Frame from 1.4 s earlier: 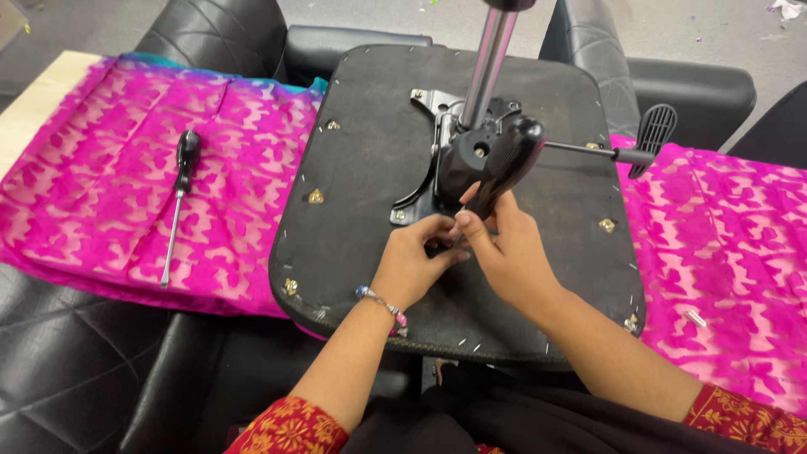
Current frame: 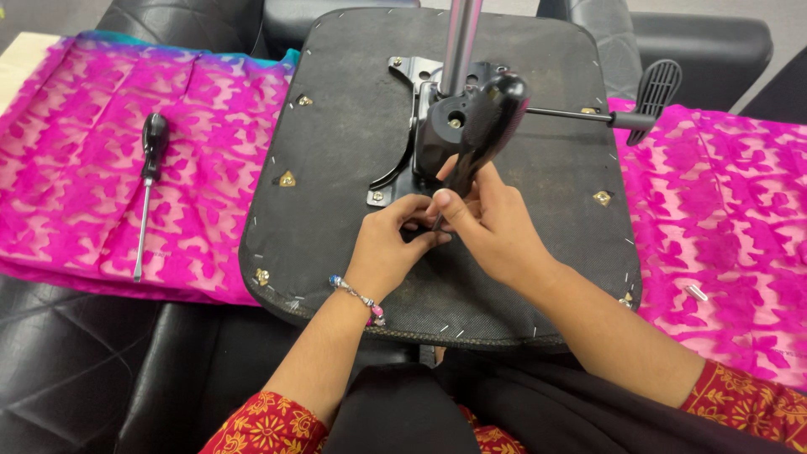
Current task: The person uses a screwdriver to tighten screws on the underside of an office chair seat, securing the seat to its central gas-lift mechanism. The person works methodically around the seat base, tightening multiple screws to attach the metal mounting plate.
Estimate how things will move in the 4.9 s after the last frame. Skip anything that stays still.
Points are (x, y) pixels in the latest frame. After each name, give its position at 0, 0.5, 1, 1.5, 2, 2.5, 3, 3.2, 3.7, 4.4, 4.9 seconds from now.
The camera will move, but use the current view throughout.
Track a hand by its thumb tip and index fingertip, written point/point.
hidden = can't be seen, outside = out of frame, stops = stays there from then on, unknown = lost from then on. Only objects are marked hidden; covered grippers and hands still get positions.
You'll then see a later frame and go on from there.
large screwdriver with ribbed black handle: (479, 145) (484, 150) (474, 151) (476, 151) (482, 148) (513, 146) (624, 135) (623, 137) (623, 163) (633, 194) (555, 136)
left hand: (443, 236)/(439, 213) (448, 237)/(436, 210) (444, 238)/(433, 213) (445, 240)/(436, 213) (442, 241)/(438, 213) (449, 249)/(437, 206) (444, 243)/(435, 206) (444, 242)/(435, 206) (441, 233)/(433, 204) (370, 201)/(362, 190) (376, 205)/(365, 187)
right hand: (442, 193)/(445, 175) (445, 206)/(451, 182) (440, 207)/(444, 179) (442, 209)/(447, 182) (444, 206)/(450, 183) (472, 193)/(478, 168) (555, 170)/(571, 149) (553, 176)/(569, 155) (553, 177)/(575, 157) (557, 191)/(583, 175) (472, 176)/(496, 144)

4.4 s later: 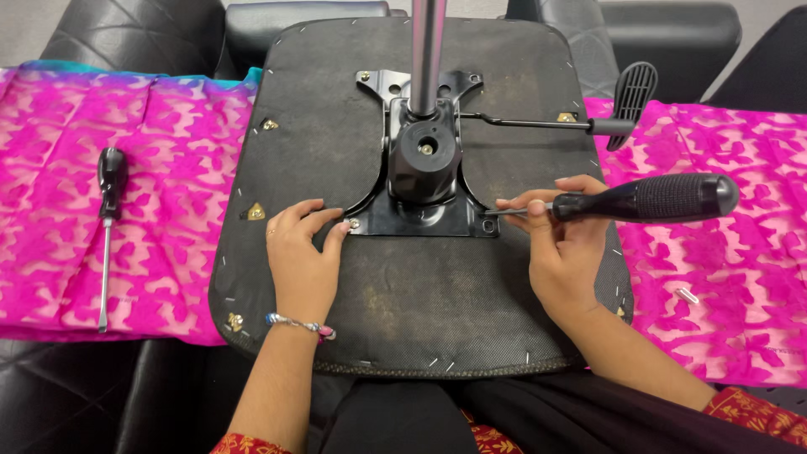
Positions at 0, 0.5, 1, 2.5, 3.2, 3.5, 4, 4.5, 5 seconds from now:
large screwdriver with ribbed black handle: (614, 203) (528, 152) (380, 143) (343, 149) (337, 147) (347, 142) (348, 150) (330, 146) (312, 163)
left hand: (345, 224)/(336, 213) (352, 228)/(339, 209) (353, 227)/(346, 215) (361, 227)/(349, 217) (363, 229)/(351, 220) (363, 231)/(353, 219) (365, 228)/(356, 227) stops
right hand: (536, 203)/(562, 186) (445, 197)/(468, 163) (349, 189)/(350, 147) (315, 192)/(333, 169) (323, 193)/(342, 164) (336, 193)/(346, 165) (345, 200)/(340, 182) (319, 198)/(330, 176) (284, 149)/(308, 92)

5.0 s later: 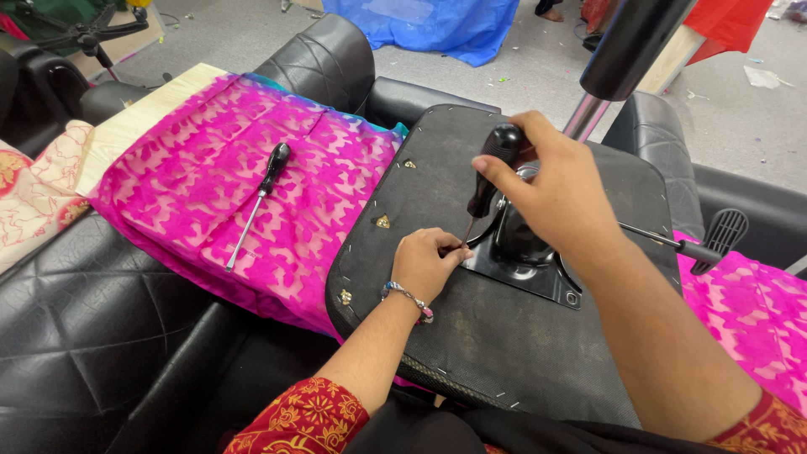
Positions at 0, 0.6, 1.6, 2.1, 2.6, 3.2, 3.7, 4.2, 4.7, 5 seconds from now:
large screwdriver with ribbed black handle: (489, 180) (507, 174) (493, 179) (498, 180) (507, 184) (504, 182) (508, 176) (496, 186) (483, 196) (479, 191)
right hand: (480, 163)/(506, 133) (527, 151)/(511, 141) (536, 134)/(504, 132) (538, 130)/(508, 150) (547, 121)/(514, 143) (540, 117)/(513, 136) (564, 114)/(514, 138) (528, 123)/(500, 152) (507, 142)/(497, 148) (492, 139)/(477, 151)

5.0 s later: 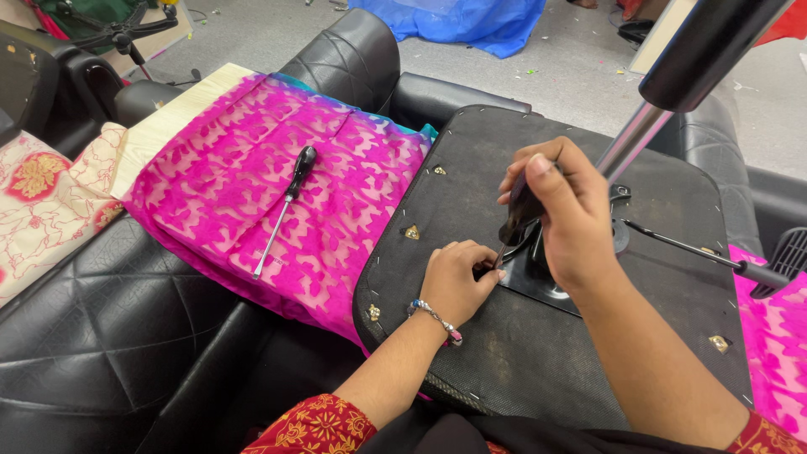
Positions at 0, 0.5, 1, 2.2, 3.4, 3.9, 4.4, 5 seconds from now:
large screwdriver with ribbed black handle: (521, 213) (539, 206) (542, 210) (542, 192) (543, 194) (555, 194) (548, 187) (570, 191)
right hand: (538, 159)/(519, 170) (578, 149)/(562, 164) (569, 175)/(553, 167) (585, 177)/(543, 155) (503, 227)/(522, 205) (507, 214)/(514, 206) (507, 217)/(517, 197) (525, 197)/(536, 192)

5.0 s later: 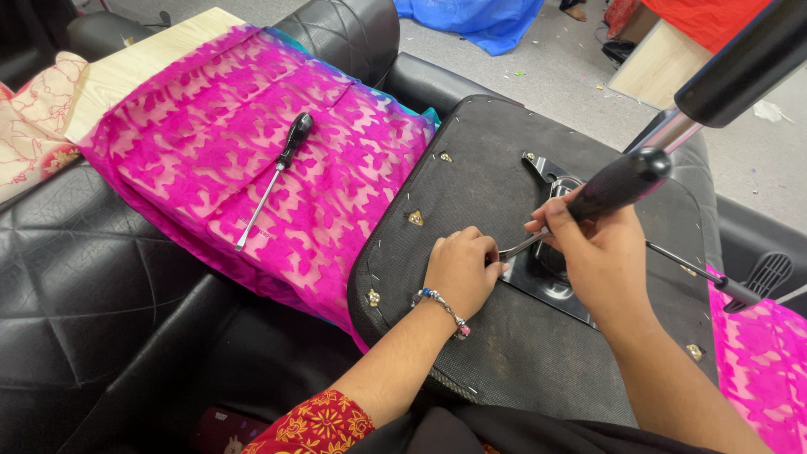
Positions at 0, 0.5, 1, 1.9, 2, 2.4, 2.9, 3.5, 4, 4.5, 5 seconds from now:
large screwdriver with ribbed black handle: (593, 202) (585, 229) (535, 293) (552, 317) (550, 315) (555, 317) (555, 317) (555, 317) (555, 317) (552, 315) (568, 254)
left hand: (506, 266)/(493, 264) (500, 264)/(500, 262) (500, 262)/(491, 263) (508, 263)/(503, 264) (507, 264)/(499, 265) (502, 260)/(498, 260) (492, 249)/(492, 254) (495, 247)/(495, 245) (505, 269)/(506, 259) (504, 265)/(504, 259) (507, 277)/(505, 267)
right hand: (555, 202)/(565, 198) (557, 230)/(566, 221) (528, 311)/(536, 279) (524, 318)/(537, 294) (519, 306)/(523, 286) (508, 267)/(513, 255) (495, 267)/(509, 264) (502, 264)/(503, 258) (532, 291)/(529, 272) (553, 333)/(557, 307) (567, 305)/(573, 277)

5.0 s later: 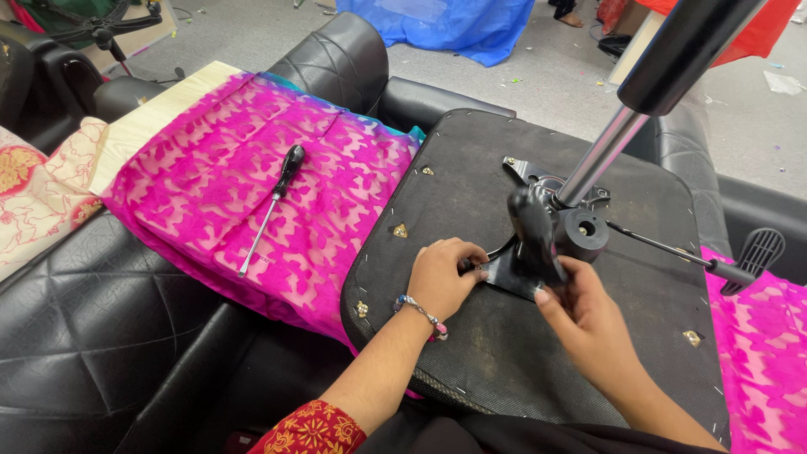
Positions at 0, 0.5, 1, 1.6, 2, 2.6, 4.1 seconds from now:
large screwdriver with ribbed black handle: (540, 246) (562, 209) (533, 210) (516, 192) (527, 195) (552, 198) (517, 198)
right hand: (541, 294)/(548, 267) (513, 234)/(530, 215) (496, 241)/(513, 205) (486, 215)/(494, 204) (499, 217)/(497, 203) (519, 205)/(525, 190) (503, 209)/(498, 201)

